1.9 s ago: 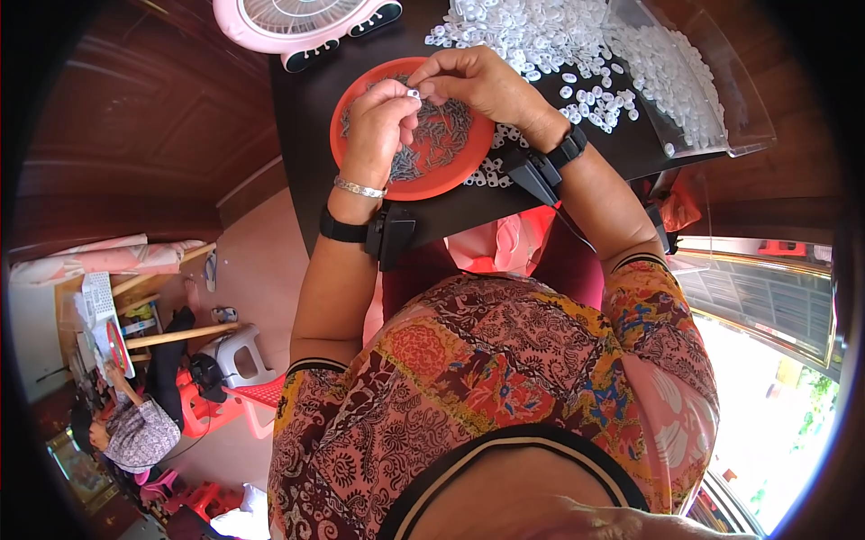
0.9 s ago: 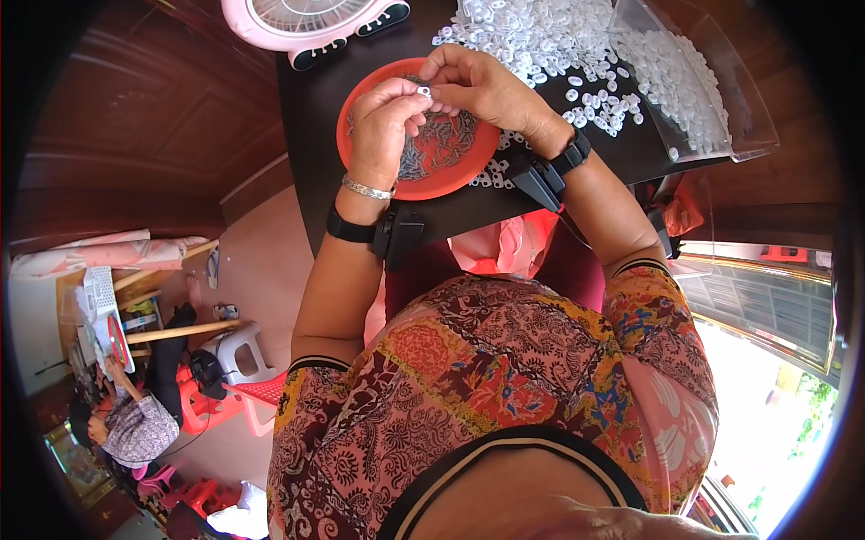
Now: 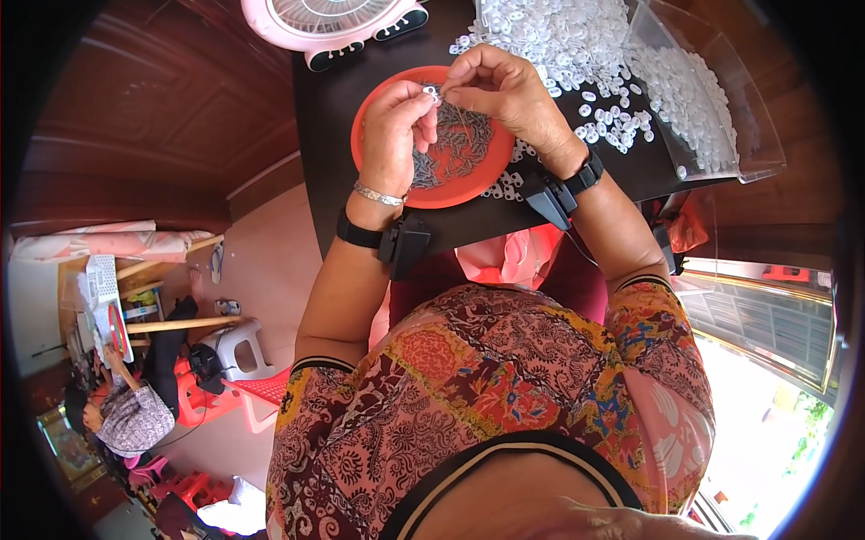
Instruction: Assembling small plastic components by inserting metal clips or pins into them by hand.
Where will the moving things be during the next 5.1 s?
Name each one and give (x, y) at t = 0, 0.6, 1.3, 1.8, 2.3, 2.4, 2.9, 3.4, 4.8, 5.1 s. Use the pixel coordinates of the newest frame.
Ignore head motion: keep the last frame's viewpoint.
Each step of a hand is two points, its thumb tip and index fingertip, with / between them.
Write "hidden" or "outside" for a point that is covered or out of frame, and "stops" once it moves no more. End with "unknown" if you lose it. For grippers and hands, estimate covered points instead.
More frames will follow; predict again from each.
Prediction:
white two-hole plastic insert: (430, 92) (430, 93) (432, 93) (436, 98) (453, 104) (452, 103) (451, 95) (451, 93) (419, 86) (421, 86)
white oval plastic shell: hidden hidden hidden hidden hidden hidden hidden (522, 120) (435, 79) (432, 82)
small metal spring pin: (441, 93) (438, 93) (439, 93) (442, 98) (460, 104) (458, 103) hidden hidden (427, 85) (426, 85)
left hand: (426, 94)/(434, 106) (428, 97)/(434, 105) (430, 99)/(436, 107) (435, 102)/(444, 111) (451, 105)/(457, 121) (450, 105)/(457, 121) (449, 99)/(456, 115) (449, 97)/(455, 111) (418, 89)/(432, 99) (418, 89)/(432, 95)
right hand: (452, 96)/(454, 80) (448, 96)/(450, 88) (449, 95)/(450, 88) (451, 102)/(450, 97) (466, 107)/(463, 99) (469, 107)/(465, 98) (557, 110)/(555, 102) (529, 124)/(531, 116) (436, 89)/(425, 78) (433, 81)/(431, 74)

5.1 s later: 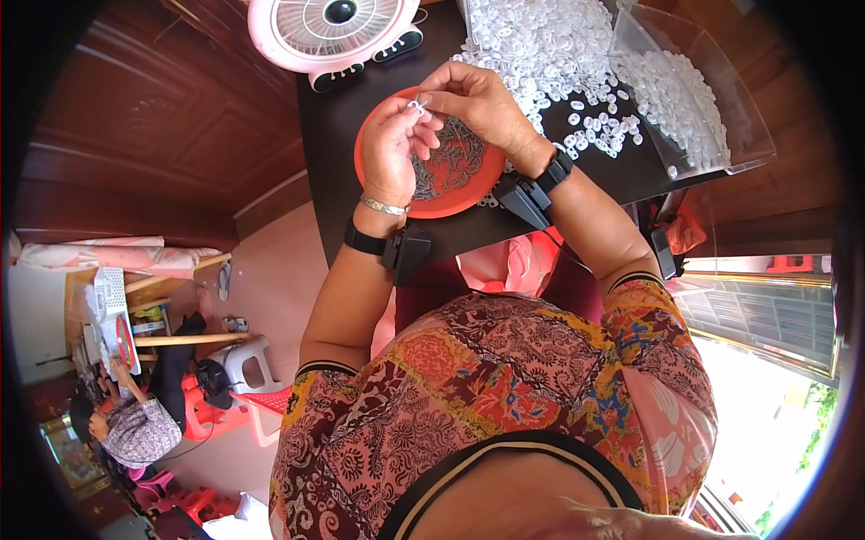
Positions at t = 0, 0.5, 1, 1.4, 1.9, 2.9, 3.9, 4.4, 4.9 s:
right hand: (425, 98)/(423, 92) (435, 94)/(432, 90) (434, 92)/(429, 86) (431, 95)/(427, 87) (432, 94)/(425, 88) (436, 90)/(427, 90) (431, 103)/(421, 97) (426, 113)/(418, 102) (420, 126)/(413, 107)

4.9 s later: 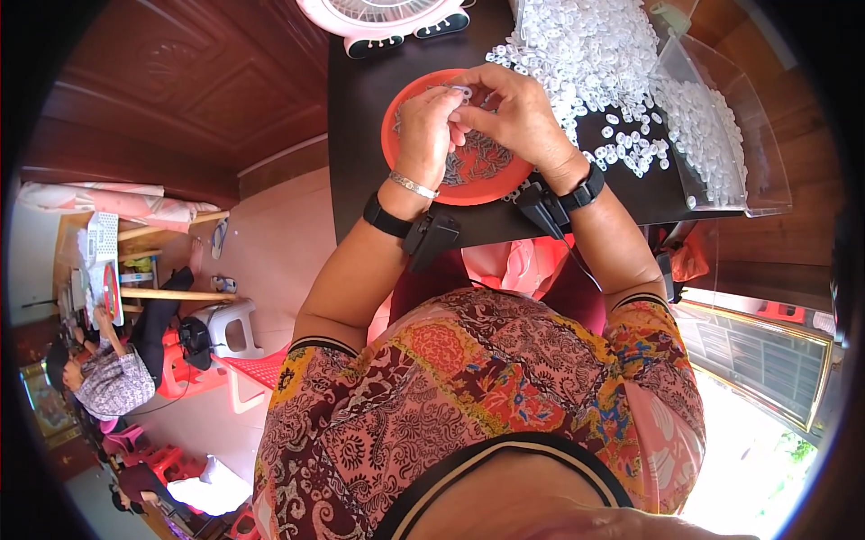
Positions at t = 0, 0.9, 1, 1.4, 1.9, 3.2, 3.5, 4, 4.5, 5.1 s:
white two-hole plastic insert: hidden hidden hidden hidden hidden (568, 161) (562, 159) (553, 143) (502, 96) (494, 90)
left hand: (452, 89)/(470, 105) (446, 90)/(469, 99) (445, 89)/(466, 99) (445, 91)/(462, 108) (447, 84)/(466, 94) (456, 77)/(471, 91) (459, 80)/(474, 96) (463, 80)/(476, 94) (486, 88)/(497, 104) (490, 92)/(499, 104)
right hand: (462, 109)/(458, 88) (461, 104)/(458, 82) (461, 102)/(460, 82) (461, 108)/(458, 92) (459, 101)/(459, 80) (659, 97)/(667, 90) (567, 165)/(567, 157) (555, 150)/(557, 140) (510, 96)/(506, 89) (499, 95)/(495, 91)

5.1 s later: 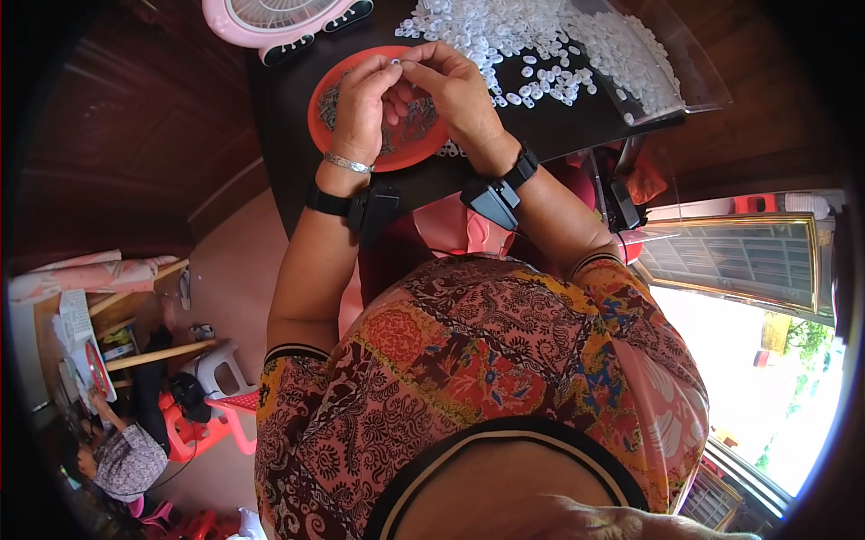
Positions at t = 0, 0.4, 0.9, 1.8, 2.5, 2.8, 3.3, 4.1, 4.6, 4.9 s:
white two-hole plastic insert: (396, 62) (384, 68) (367, 64) (357, 59) (392, 67) (405, 75) (406, 75) (403, 75) (383, 70) (383, 70)
small metal spring pin: hidden hidden hidden hidden (413, 61) hidden hidden hidden (394, 70) (394, 70)
left hand: (396, 66)/(409, 76) (377, 65)/(391, 76) (365, 64)/(377, 72) (354, 60)/(368, 67) (391, 69)/(403, 82) (407, 79)/(414, 91) (410, 81)/(413, 86) (404, 82)/(412, 89) (376, 75)/(390, 84) (373, 73)/(387, 84)
right hand: (406, 67)/(402, 64) (412, 79)/(412, 72) (398, 130)/(397, 122) (395, 128)/(394, 122) (419, 50)/(414, 69) (409, 59)/(403, 73) (410, 61)/(414, 82) (408, 73)/(398, 91) (400, 74)/(402, 84) (402, 75)/(406, 78)

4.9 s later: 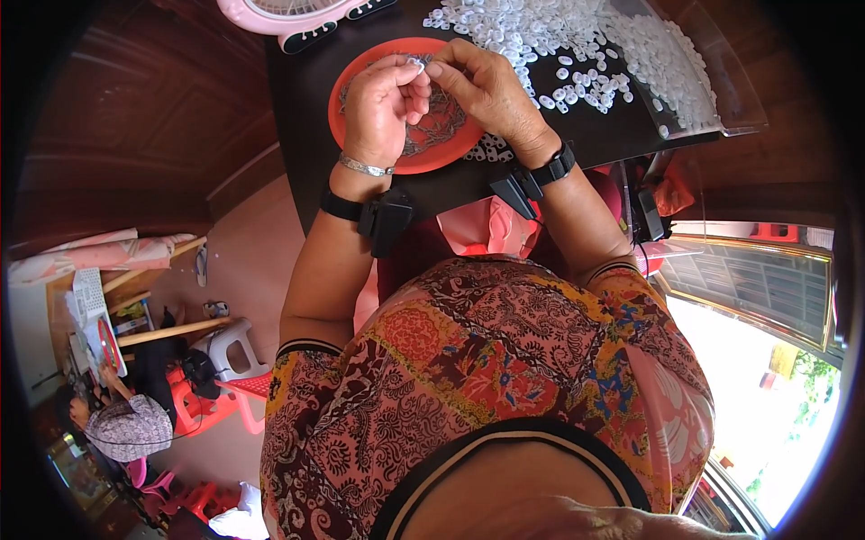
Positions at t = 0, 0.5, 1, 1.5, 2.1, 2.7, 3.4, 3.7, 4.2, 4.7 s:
left hand: (405, 65)/(418, 77) (409, 66)/(422, 80) (414, 66)/(425, 80) (432, 74)/(433, 80) (415, 67)/(422, 79) (418, 69)/(423, 79) (424, 73)/(429, 88) (426, 74)/(431, 88) (434, 79)/(434, 92) (414, 58)/(418, 72)
right hand: (433, 68)/(437, 71) (435, 71)/(435, 72) (437, 77)/(435, 76) (445, 70)/(445, 73) (447, 66)/(446, 72) (445, 61)/(441, 64) (445, 65)/(438, 69) (442, 68)/(438, 68) (443, 71)/(441, 75) (543, 65)/(537, 64)

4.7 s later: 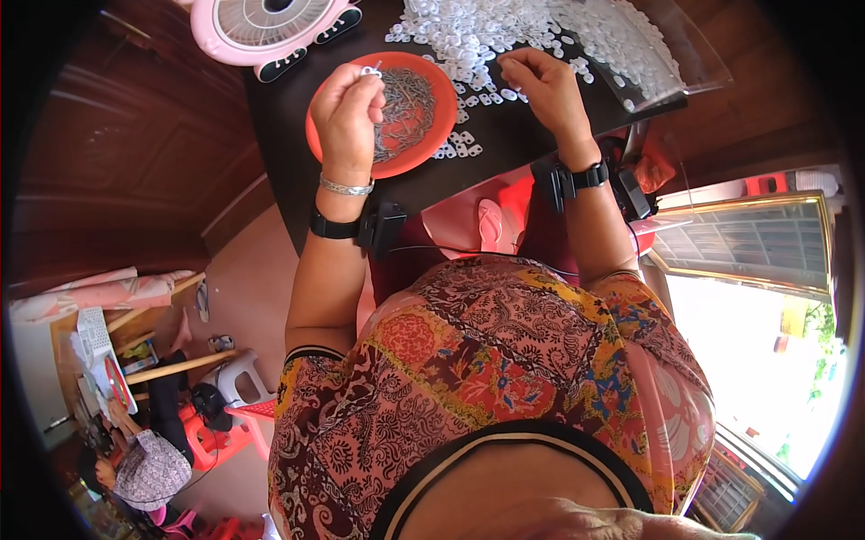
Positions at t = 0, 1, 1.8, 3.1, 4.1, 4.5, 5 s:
white two-hole plastic insert: (370, 73) (425, 152) (432, 156) (430, 160) (427, 171) (425, 188) (428, 197)
white oval plastic shell: hidden (478, 93) (440, 142) (430, 155) (426, 166) (423, 181) (426, 188)
small metal spring pin: (378, 63) (432, 146) hidden hidden hidden hidden hidden
left hand: (373, 76)/(379, 90) (423, 153)/(427, 169) (432, 159)/(434, 172) (423, 154)/(439, 163) (414, 162)/(429, 172) (405, 180)/(413, 205) (406, 187)/(405, 216)
right hand: (504, 64)/(499, 64) (484, 95)/(484, 97) (452, 139)/(442, 134) (439, 177)/(431, 151) (424, 186)/(418, 154) (422, 210)/(423, 172) (420, 224)/(422, 175)

